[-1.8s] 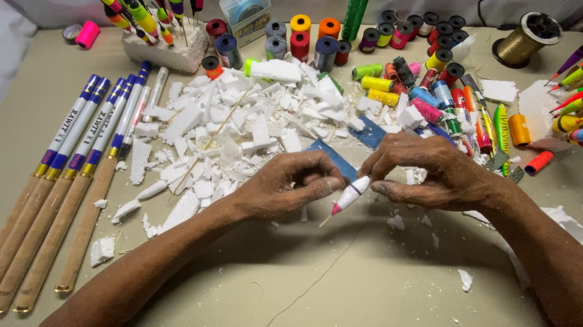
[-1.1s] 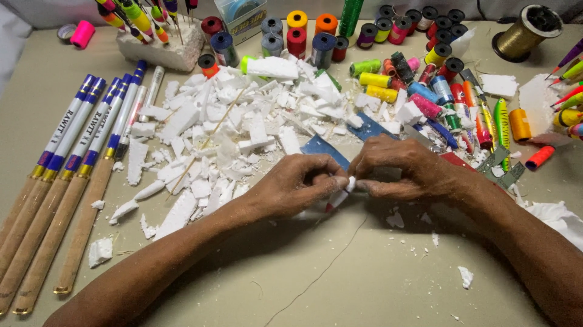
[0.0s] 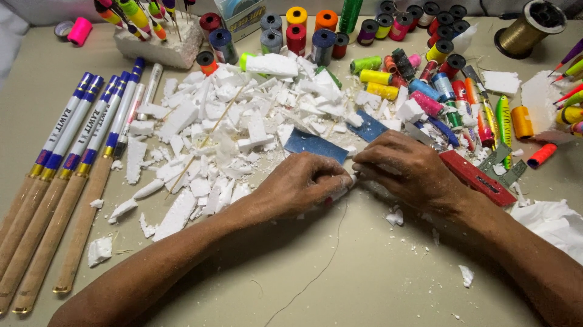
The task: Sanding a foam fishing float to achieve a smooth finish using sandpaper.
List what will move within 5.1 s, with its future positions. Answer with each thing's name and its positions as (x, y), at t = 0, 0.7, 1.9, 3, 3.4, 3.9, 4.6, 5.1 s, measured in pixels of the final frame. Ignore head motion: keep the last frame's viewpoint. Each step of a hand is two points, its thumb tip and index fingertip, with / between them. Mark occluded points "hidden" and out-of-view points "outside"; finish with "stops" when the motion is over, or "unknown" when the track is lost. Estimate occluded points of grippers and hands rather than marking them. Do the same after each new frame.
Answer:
left hand: (344, 183)/(346, 182) (347, 173)/(349, 173) (342, 166)/(345, 169) stops
right hand: (359, 167)/(354, 160) (351, 182)/(354, 173) (354, 178)/(346, 163) (360, 175)/(356, 165) (354, 177)/(351, 168) (357, 175)/(353, 174) (352, 179)/(352, 165) (353, 172)/(350, 170)

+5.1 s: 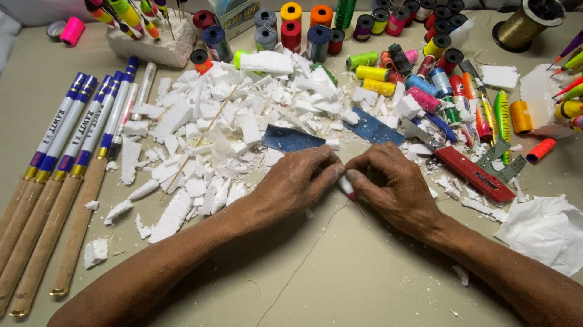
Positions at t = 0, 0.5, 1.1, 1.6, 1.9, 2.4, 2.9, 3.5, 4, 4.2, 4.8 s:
left hand: (339, 165)/(338, 169) (339, 166)/(336, 171) (340, 168)/(340, 172) (340, 169)/(339, 171) (341, 171)/(341, 173) (333, 169)/(333, 171) (324, 164)/(326, 164) (339, 163)/(343, 171) (345, 173)/(349, 166) (345, 176)/(350, 169) (340, 175)/(344, 171)
right hand: (348, 169)/(345, 167) (343, 180)/(348, 172) (356, 176)/(355, 176) (354, 178)/(353, 175) (363, 179)/(357, 170) (365, 185)/(359, 174) (364, 189)/(358, 180) (354, 198)/(351, 188) (353, 198)/(351, 185) (360, 191)/(355, 181) (360, 167)/(349, 160)

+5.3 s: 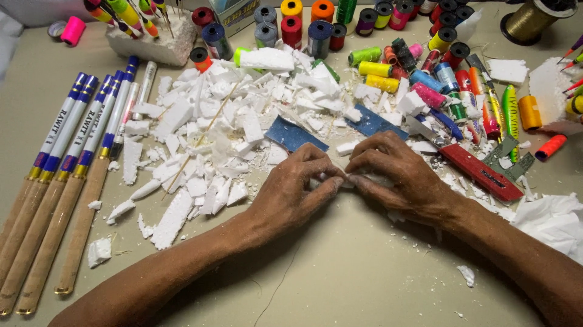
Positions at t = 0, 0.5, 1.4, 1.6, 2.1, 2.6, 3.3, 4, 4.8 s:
white foam fishing float with pink tip: (344, 183) (337, 183) (333, 184) (336, 184) (331, 185) (341, 180) (335, 178) stops
left hand: (339, 180)/(339, 177) (337, 180)/(338, 180) (338, 180)/(339, 179) (338, 180)/(338, 178) (339, 180)/(338, 179) (331, 175)/(331, 174) (317, 154)/(320, 155) stops
right hand: (351, 178)/(348, 169) (349, 187)/(340, 172) (353, 176)/(351, 169) (354, 184)/(354, 172) (349, 182)/(348, 175) (348, 187)/(354, 182) (341, 207)/(357, 198) stops

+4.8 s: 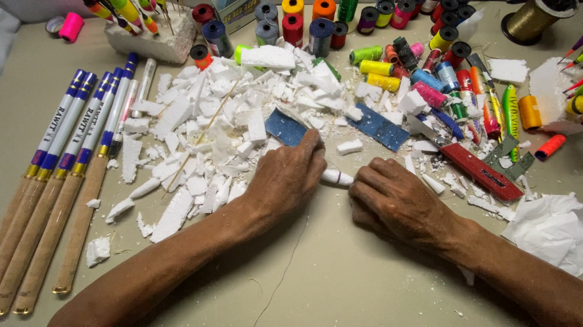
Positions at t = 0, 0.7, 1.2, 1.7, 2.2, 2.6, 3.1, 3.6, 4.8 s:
red utility knife: (474, 167) (474, 167) (474, 167) (453, 153) (452, 163) (410, 186) (403, 178) stops
left hand: (318, 151)/(317, 150) (338, 158)/(337, 158) (339, 170)/(339, 168) (336, 165)/(338, 166) (333, 162)/(337, 164) (336, 162)/(338, 162) stops
right hand: (342, 208)/(358, 197) (346, 174)/(356, 165) (342, 171)/(353, 163) (433, 157)/(444, 134) (445, 177)/(432, 146) (408, 199)/(383, 177) (415, 190)/(381, 169) (412, 191)/(381, 168) (406, 187)/(384, 167)

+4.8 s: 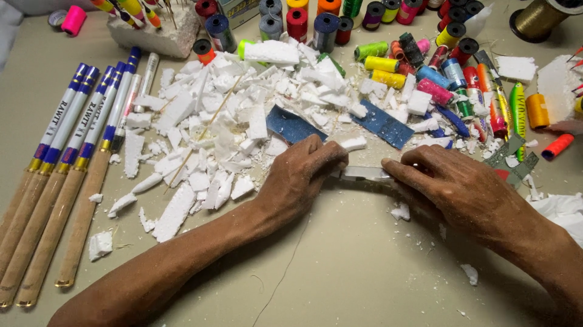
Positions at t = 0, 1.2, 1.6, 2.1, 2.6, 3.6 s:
white foam fishing float with pink tip: (344, 174) (346, 174) (345, 180) (382, 138) (353, 156) (348, 158)
red utility knife: (408, 175) (428, 155) (432, 168) (432, 168) (432, 168) hidden
left hand: (340, 164)/(339, 164) (327, 148)/(329, 148) (239, 114)/(245, 129) (83, 70)/(70, 35) (315, 142)/(337, 112) (331, 151)/(351, 150)
right hand: (410, 187)/(388, 167) (414, 161)/(415, 133) (374, 194)/(378, 186) (422, 158)/(429, 148) (422, 143)/(400, 129) (409, 128)/(385, 131)

